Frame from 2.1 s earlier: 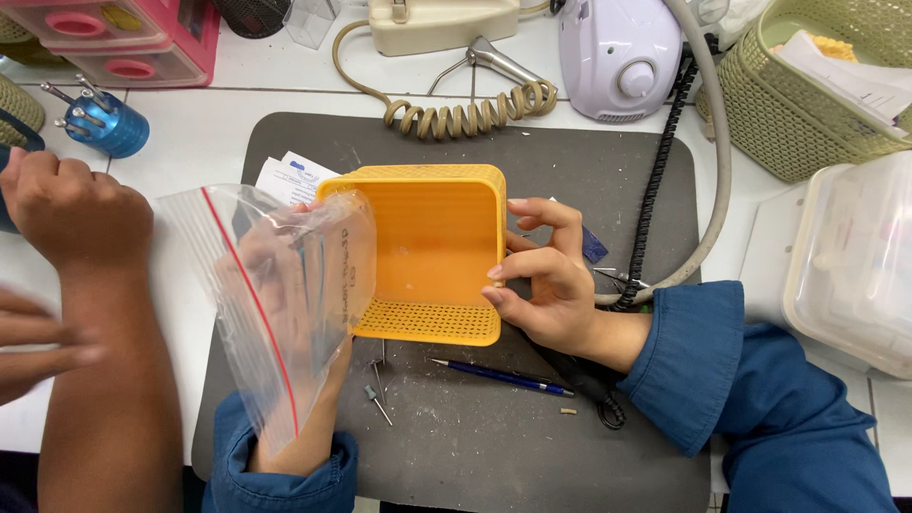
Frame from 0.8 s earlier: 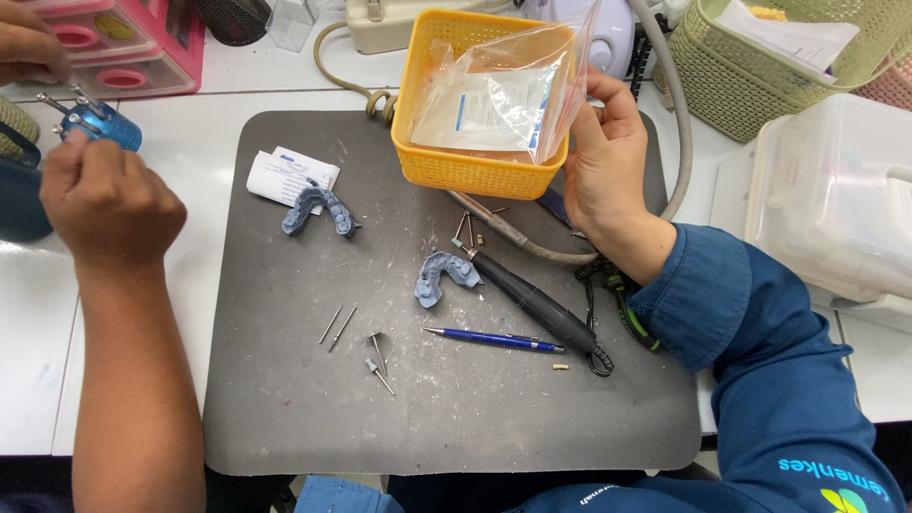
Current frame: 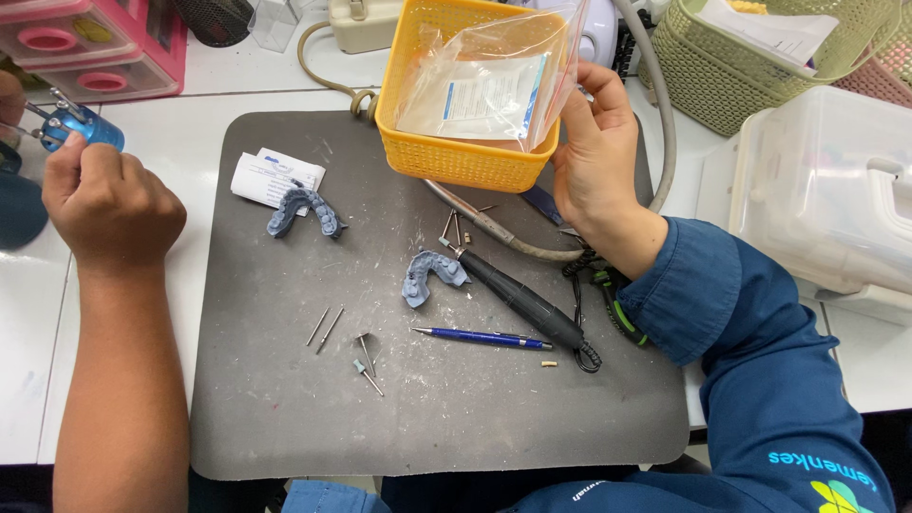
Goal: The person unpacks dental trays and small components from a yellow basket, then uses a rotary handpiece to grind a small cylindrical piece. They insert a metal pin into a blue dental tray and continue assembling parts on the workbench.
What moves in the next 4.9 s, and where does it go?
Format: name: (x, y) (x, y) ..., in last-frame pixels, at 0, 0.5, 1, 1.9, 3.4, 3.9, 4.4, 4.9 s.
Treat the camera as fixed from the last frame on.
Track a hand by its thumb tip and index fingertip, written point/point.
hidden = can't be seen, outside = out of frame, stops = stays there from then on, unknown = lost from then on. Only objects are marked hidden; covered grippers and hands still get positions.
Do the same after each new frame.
yellow plastic basket: (473, 97) (471, 91) (474, 92) (502, 87) (440, 108) (250, 71) (233, 90) (230, 102)
clear zip bag with red seal: (487, 88) (487, 84) (491, 82) (514, 67) (453, 102) (263, 52) (246, 71) (243, 81)
left hand: (143, 139)/(127, 204) (141, 156)/(122, 212) (127, 162)/(125, 217) (511, 304)/(519, 276) (182, 130)/(160, 162) (129, 118)/(128, 183) (106, 128)/(107, 187) (130, 136)/(133, 177)
right hand: (569, 86)/(567, 70) (568, 87)/(566, 71) (584, 84)/(576, 66) (631, 66)/(621, 47) (538, 96)/(539, 76) (292, 21)/(304, 19) (254, 31)/(267, 25) (264, 53)/(274, 50)

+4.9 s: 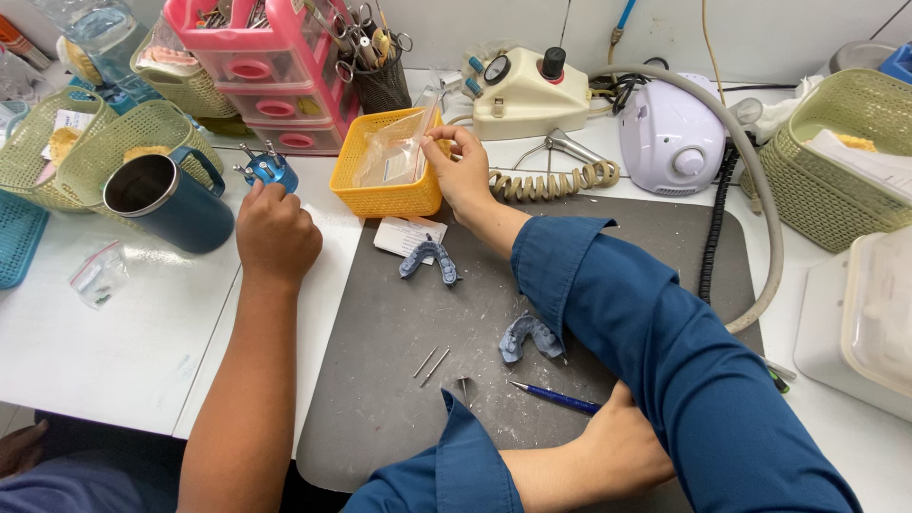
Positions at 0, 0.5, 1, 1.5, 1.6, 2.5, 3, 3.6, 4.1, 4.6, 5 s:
folded white paper slip: (408, 235) (408, 235) (371, 186) (327, 128) (374, 163) (382, 169) stops
blue dental arch model: (428, 256) (428, 256) (428, 256) (428, 256) (428, 256) (445, 271) (477, 270) (459, 274) (391, 180) (389, 187) (389, 187)
left hand: (303, 181)/(292, 213) (356, 252)/(350, 257) (242, 219)/(253, 238) (247, 222)/(256, 246) (251, 219)/(262, 243) (260, 210)/(268, 236) (262, 213)/(268, 240) (384, 201)/(375, 210) (355, 137)/(349, 145) (505, 269)/(500, 257) (504, 335)/(505, 329)
right hand: (416, 132)/(423, 131) (361, 229)/(359, 214) (367, 232)/(360, 224) (375, 112)/(379, 103) (393, 141)/(396, 128) (469, 288)/(471, 277) (538, 306)/(532, 292) (540, 278)/(539, 267) (537, 280)/(532, 269) (533, 302)/(531, 289) (533, 325)/(527, 310)

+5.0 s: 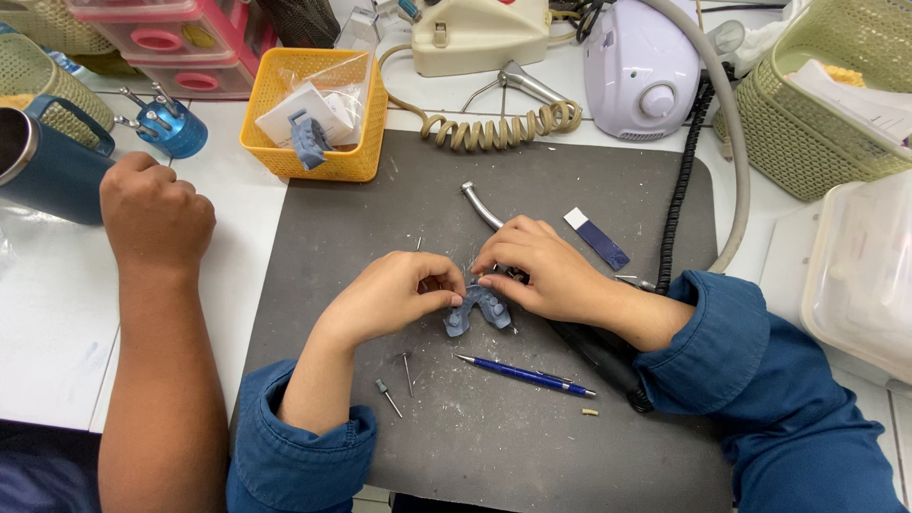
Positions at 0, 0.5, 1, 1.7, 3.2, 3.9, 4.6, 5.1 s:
blue dental arch model with implant socket: (476, 305) (476, 305) (476, 305) (476, 305) (483, 301) (489, 272) (437, 215) (478, 243)
small metal pin: hidden (458, 290) (390, 192) hidden (432, 230) hidden hidden hidden
left hand: (455, 302)/(457, 294) (450, 294)/(456, 282) (385, 199)/(392, 183) (385, 263)/(370, 275) (446, 212)/(449, 210) (483, 241)/(514, 239) (410, 218)/(439, 171) (466, 255)/(486, 200)
right hand: (486, 288)/(480, 273) (488, 288)/(478, 273) (489, 273)/(481, 262) (488, 272)/(479, 261) (500, 286)/(494, 264) (509, 249)/(512, 233) (489, 254)/(487, 239) (498, 262)/(497, 250)

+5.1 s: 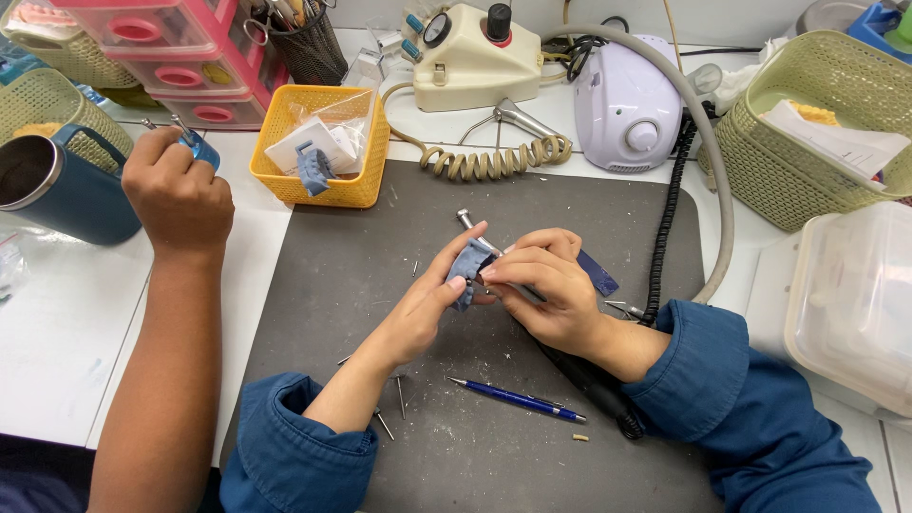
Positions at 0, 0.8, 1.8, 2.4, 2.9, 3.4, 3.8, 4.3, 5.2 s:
left hand: (460, 279)/(481, 226) (471, 287)/(453, 219) (465, 280)/(457, 217) (469, 283)/(461, 218) (472, 284)/(464, 218) (474, 287)/(472, 221) (468, 281)/(464, 217) (466, 276)/(463, 214) (466, 274)/(446, 217)
right hand: (491, 287)/(490, 275) (494, 290)/(492, 277) (498, 277)/(495, 254) (495, 285)/(498, 244) (498, 286)/(499, 240) (498, 287)/(491, 226) (490, 281)/(490, 216) (490, 277)/(494, 220) (490, 277)/(498, 219)

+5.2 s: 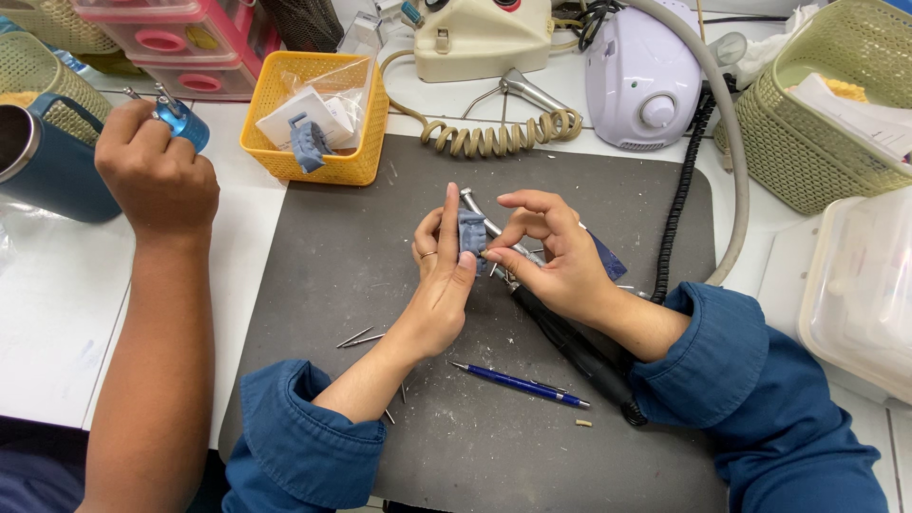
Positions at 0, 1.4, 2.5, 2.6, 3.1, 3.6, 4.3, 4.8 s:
blue dental arch model with implant socket: (472, 237) (478, 243) (473, 238) (466, 240) (465, 282) (481, 295) (473, 287) (443, 267)
small beige cylindrical crown: (484, 254) (484, 261) (475, 256) (462, 246) (455, 262) (476, 272) (494, 245) hidden
left hand: (469, 255)/(448, 195) (468, 255)/(467, 197) (452, 244)/(466, 197) (439, 228)/(474, 205) (452, 243)/(500, 284) (465, 255)/(502, 294) (455, 247)/(500, 284) (430, 229)/(479, 260)
right hand: (494, 259)/(503, 199) (492, 268)/(494, 263) (491, 268)/(486, 261) (493, 267)/(489, 260) (497, 269)/(491, 247) (485, 292)/(482, 272) (499, 258)/(496, 245) (493, 301)/(492, 284)

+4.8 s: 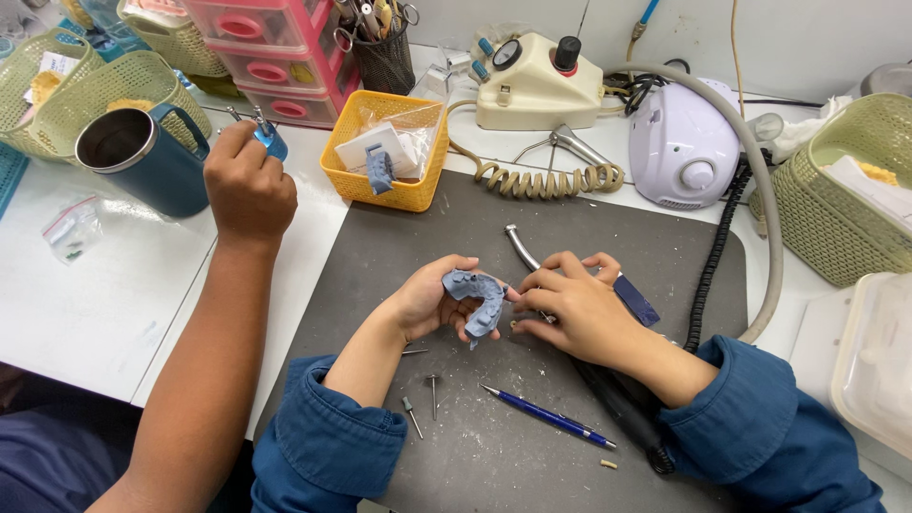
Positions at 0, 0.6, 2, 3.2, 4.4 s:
blue dental arch model with implant socket: (477, 296) (503, 320) (484, 271) hidden outside
left hand: (470, 259)/(512, 294) (498, 276)/(512, 312) (486, 263)/(490, 237) (305, 179)/(325, 167) (373, 186)/(389, 182)
right hand: (522, 334)/(523, 318) (514, 306)/(514, 296) (567, 247)/(571, 243) (571, 268)/(555, 259) (552, 283)/(546, 275)

